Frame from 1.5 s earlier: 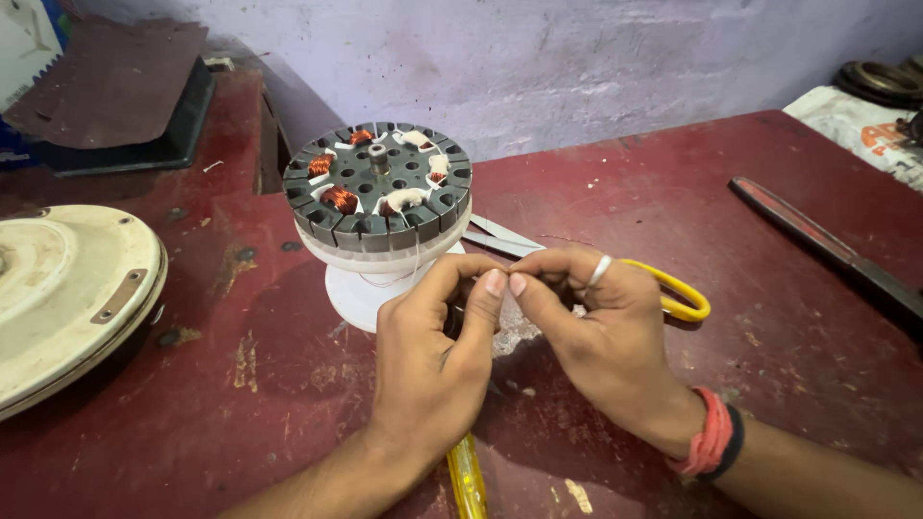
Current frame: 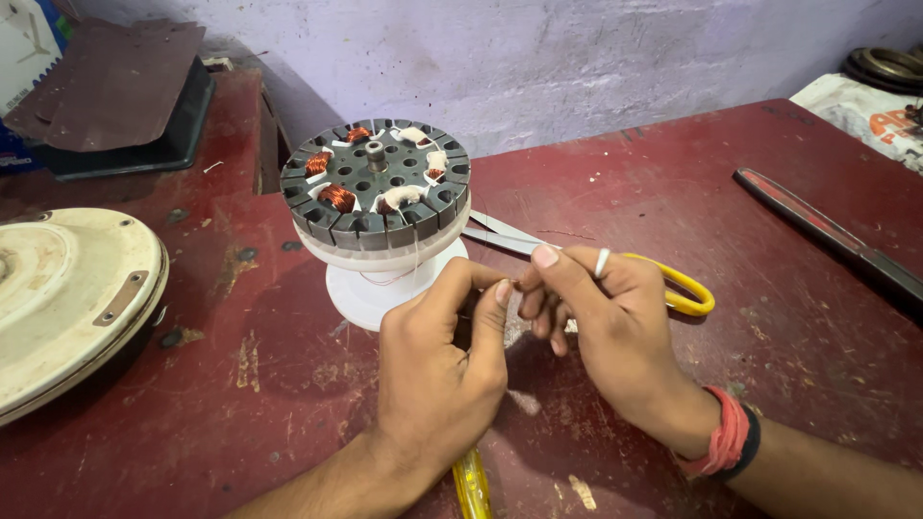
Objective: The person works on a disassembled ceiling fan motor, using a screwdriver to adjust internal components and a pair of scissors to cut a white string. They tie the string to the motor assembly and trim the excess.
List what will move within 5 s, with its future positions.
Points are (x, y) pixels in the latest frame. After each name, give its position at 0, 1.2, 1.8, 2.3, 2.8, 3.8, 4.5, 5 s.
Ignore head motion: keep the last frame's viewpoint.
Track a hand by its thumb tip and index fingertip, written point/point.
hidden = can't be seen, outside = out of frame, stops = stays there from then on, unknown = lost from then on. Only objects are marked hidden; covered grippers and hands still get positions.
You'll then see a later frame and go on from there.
length of white string: (417, 259) (410, 236) (418, 239) (416, 239) (419, 235) (432, 253) (417, 242) (416, 248)
left hand: (500, 286)/(502, 294) (484, 257)/(483, 246) (463, 265)/(468, 277) (479, 275)/(472, 279) (485, 268)/(475, 255) (516, 308)/(513, 321) (481, 266)/(481, 274) (512, 283)/(508, 283)
right hand: (551, 256)/(527, 289) (505, 243)/(512, 233) (515, 256)/(506, 242) (531, 268)/(528, 262) (557, 220)/(553, 224) (549, 227)/(549, 242) (520, 283)/(525, 291) (556, 209)/(550, 204)

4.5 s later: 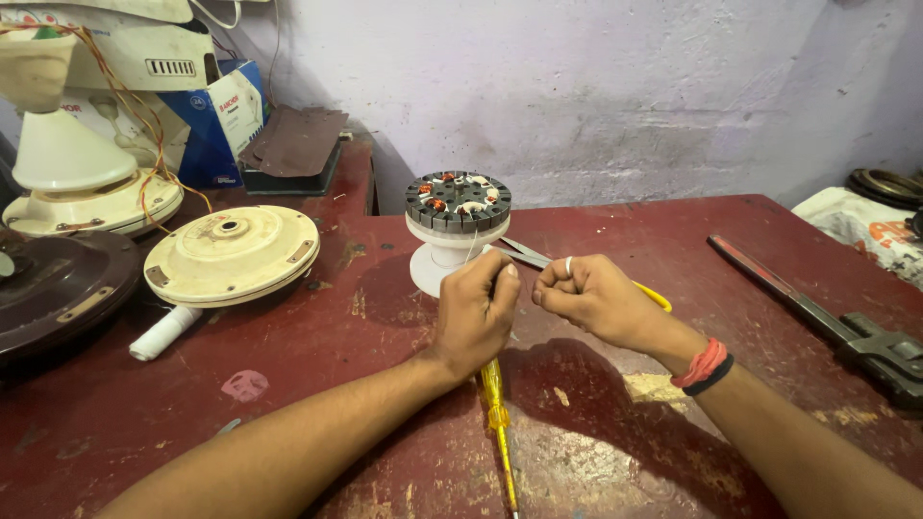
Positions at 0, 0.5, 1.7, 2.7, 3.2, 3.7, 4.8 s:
left hand: (512, 268)/(511, 276) (532, 281)/(529, 285) (526, 258)/(536, 269) (511, 258)/(514, 257) (498, 249)/(502, 246) (490, 245)/(490, 233) (502, 268)/(498, 254)
right hand: (539, 296)/(543, 305) (568, 241)/(565, 240) (543, 282)/(539, 273) (544, 279)/(538, 268) (584, 274)/(576, 273) (590, 309)/(576, 315) (532, 285)/(527, 247)

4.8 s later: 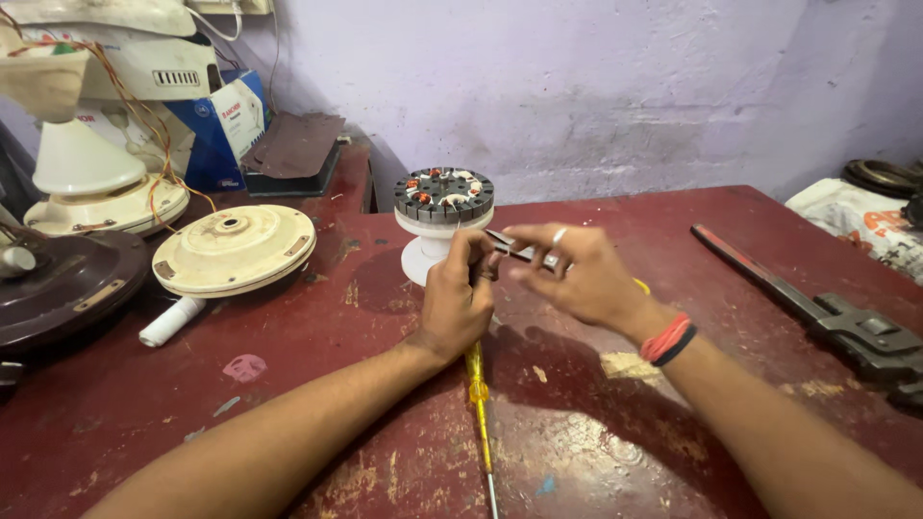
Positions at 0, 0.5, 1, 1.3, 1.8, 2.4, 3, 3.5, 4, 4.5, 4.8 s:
white thread spool: (172, 321) (172, 321) (181, 315) (257, 315) (439, 263) (454, 281) (402, 322) (363, 336) stops
length of white string: (460, 228) (488, 265) (484, 266) (483, 257) (470, 247) (462, 244) (462, 244) (462, 244) (465, 243) (466, 241) (465, 234)
left hand: (490, 259)/(485, 245) (418, 283)/(413, 259) (199, 332)/(157, 325) (254, 328)/(249, 326) (432, 259)/(453, 264) (451, 286)/(470, 275) (389, 287)/(401, 300) (440, 280)/(446, 258) (492, 284)/(502, 277) (492, 270)/(491, 286) (476, 256)/(476, 272)
right hand: (518, 274)/(512, 238) (523, 254)/(518, 246) (530, 254)/(525, 244) (539, 249)/(529, 243) (503, 278)/(489, 271) (482, 299)/(480, 252) (534, 247)/(526, 236) (515, 270)/(507, 260) (521, 271)/(513, 258) (515, 285)/(507, 271) (520, 265)/(518, 252)

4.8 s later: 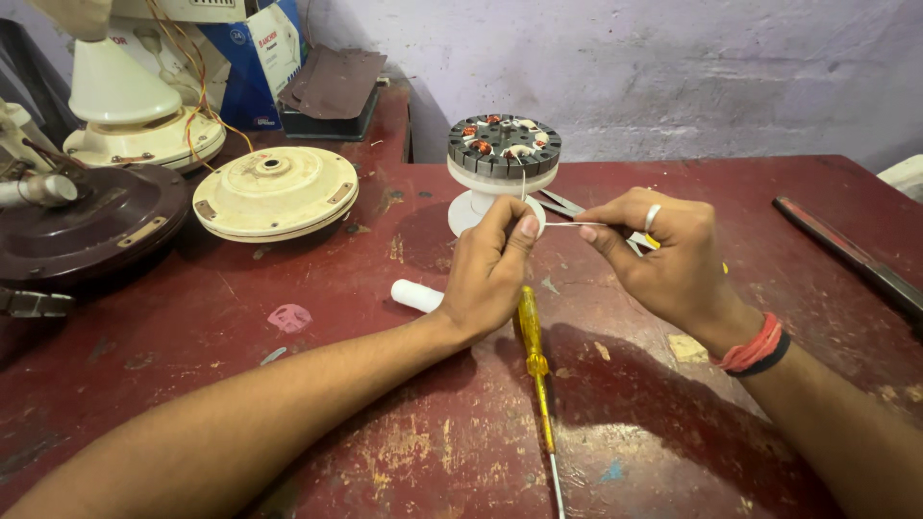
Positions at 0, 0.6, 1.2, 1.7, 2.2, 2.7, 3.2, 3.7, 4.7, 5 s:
left hand: (534, 216)/(529, 234) (524, 214)/(524, 221) (525, 216)/(523, 223) (524, 215)/(524, 223) (527, 220)/(527, 224) (528, 217)/(526, 224) (530, 222)/(528, 222) (513, 215)/(512, 206) (534, 228)/(532, 227) (538, 234)/(536, 229)
right hand: (582, 229)/(581, 216) (583, 230)/(575, 214) (550, 276)/(552, 245) (575, 236)/(570, 224) (554, 259)/(566, 210) (559, 247)/(548, 236) (552, 257)/(543, 259) (570, 237)/(563, 231) (562, 249)/(563, 218) (562, 243)/(558, 228)

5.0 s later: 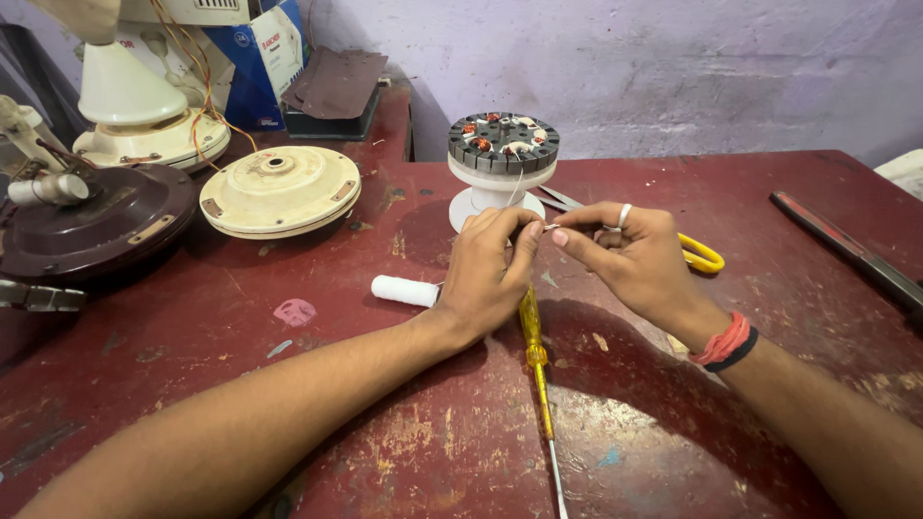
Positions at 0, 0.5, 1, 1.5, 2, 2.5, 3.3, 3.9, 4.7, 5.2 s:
length of white string: (515, 195) (517, 194) (520, 198) (519, 199) (521, 199) (521, 200) (518, 198) (517, 199) (518, 198) (554, 223)
left hand: (538, 230)/(536, 225) (530, 220)/(528, 222) (542, 245)/(547, 222) (548, 235)/(543, 229) (550, 239)/(544, 232) (549, 242)/(540, 239) (554, 250)/(550, 234) (551, 240)/(549, 241) (557, 236)/(562, 234) (554, 175)/(571, 193)
right hand: (561, 239)/(557, 224) (565, 243)/(565, 240) (565, 239)/(562, 234) (567, 241)/(563, 215) (561, 244)/(560, 227) (564, 235)/(566, 231) (566, 238)/(566, 230) (568, 236)/(573, 228) (574, 242)/(573, 197) (603, 236)/(611, 218)

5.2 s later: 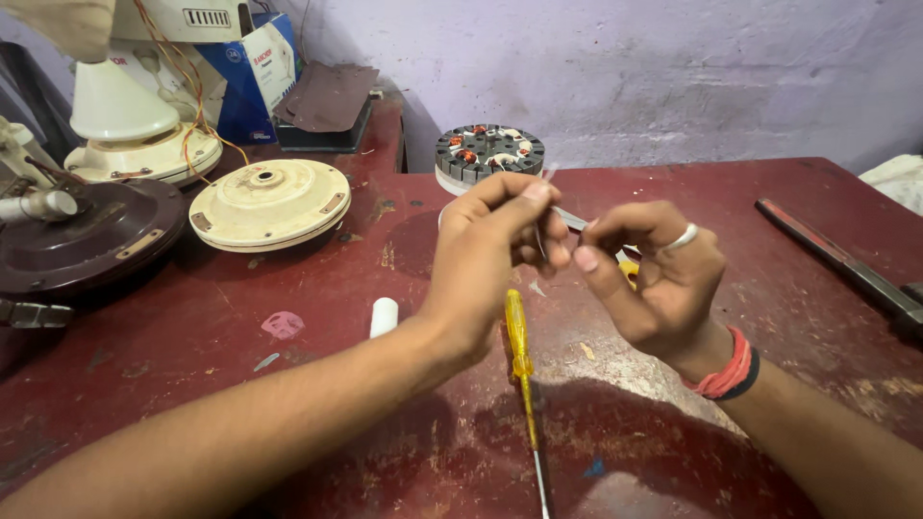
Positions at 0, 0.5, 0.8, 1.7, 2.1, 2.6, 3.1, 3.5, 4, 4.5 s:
yellow-handled scissors: (619, 244) (619, 244) (619, 244) (619, 244) (619, 244) (619, 244) (619, 242) (614, 243) (683, 202) (669, 135)
length of white string: (539, 234) (533, 228) (499, 201) (453, 197) (471, 227) (495, 218) (489, 212) (482, 217) (467, 247) (505, 204)
left hand: (538, 186)/(556, 203) (520, 201)/(534, 215) (490, 161)/(501, 179) (434, 80)/(434, 96) (483, 141)/(483, 155) (453, 262)/(431, 251) (474, 219)/(464, 231) (502, 162)/(485, 176) (493, 192)/(452, 209) (495, 200)/(492, 216)
right hand: (588, 246)/(596, 227) (545, 248)/(547, 228) (524, 277)/(513, 256) (532, 309)/(537, 323) (524, 281)/(523, 245) (601, 213)/(597, 215) (648, 276)/(643, 245) (625, 277)/(630, 224) (689, 215)/(674, 200) (627, 190)/(667, 144)

